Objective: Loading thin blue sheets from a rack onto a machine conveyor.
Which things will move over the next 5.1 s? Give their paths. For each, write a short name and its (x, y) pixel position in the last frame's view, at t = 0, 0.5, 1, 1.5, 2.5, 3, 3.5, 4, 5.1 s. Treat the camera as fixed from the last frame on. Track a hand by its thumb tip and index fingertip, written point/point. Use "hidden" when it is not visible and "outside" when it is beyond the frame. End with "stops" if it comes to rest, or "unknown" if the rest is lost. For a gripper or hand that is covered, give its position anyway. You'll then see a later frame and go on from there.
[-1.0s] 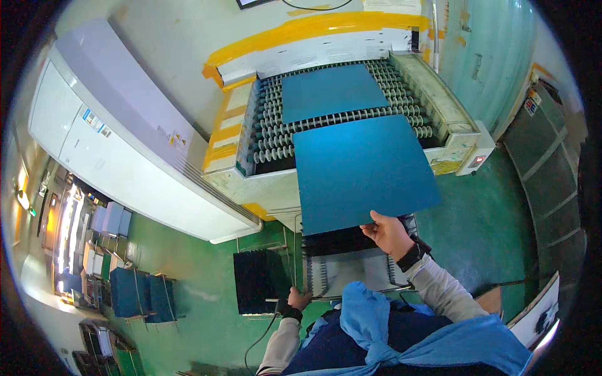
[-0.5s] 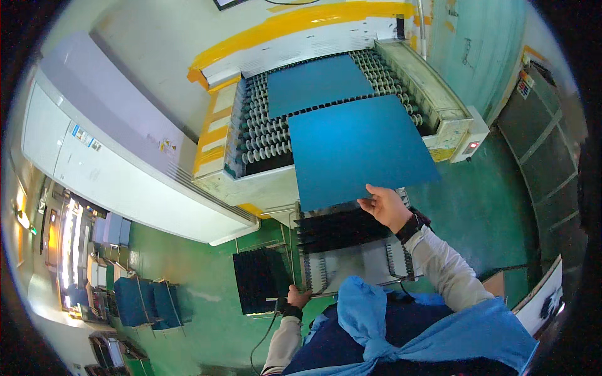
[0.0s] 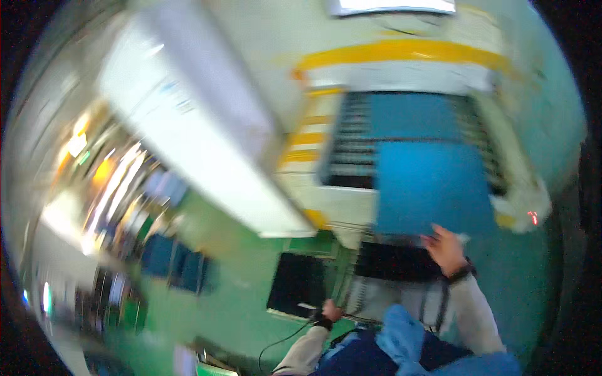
thin blue sheet: (432, 186) (422, 186) (421, 180) (420, 182) (416, 175) (422, 169) (420, 167) (418, 148) (418, 148)
left hand: (346, 308)/(336, 303) (352, 304)/(342, 304) (345, 292)/(347, 295) (346, 295)/(345, 299) (343, 295)/(345, 298) (353, 300)/(347, 301) (351, 303)/(342, 301) (349, 304)/(341, 302) (347, 296)/(342, 298)
right hand: (428, 243)/(431, 228) (439, 212)/(435, 215) (440, 201)/(437, 206) (440, 204)/(438, 211) (434, 199)/(430, 211) (437, 192)/(434, 203) (438, 193)/(433, 202) (409, 271)/(410, 268) (406, 288)/(409, 280)

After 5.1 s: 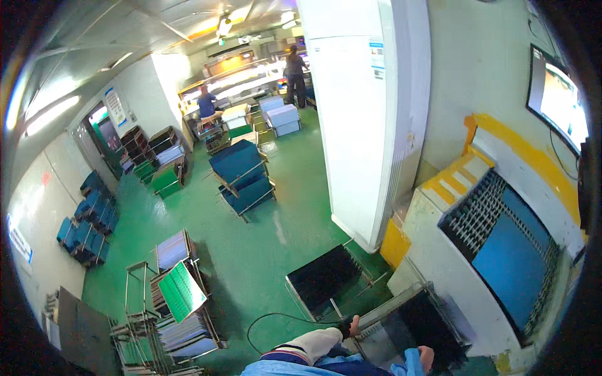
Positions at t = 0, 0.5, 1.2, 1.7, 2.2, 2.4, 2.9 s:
left hand: (361, 322)/(356, 321) (361, 324)/(358, 319) (360, 328)/(355, 325) (359, 332)/(354, 322) (358, 333)/(353, 323) (357, 333)/(353, 324) (350, 334)/(347, 323)

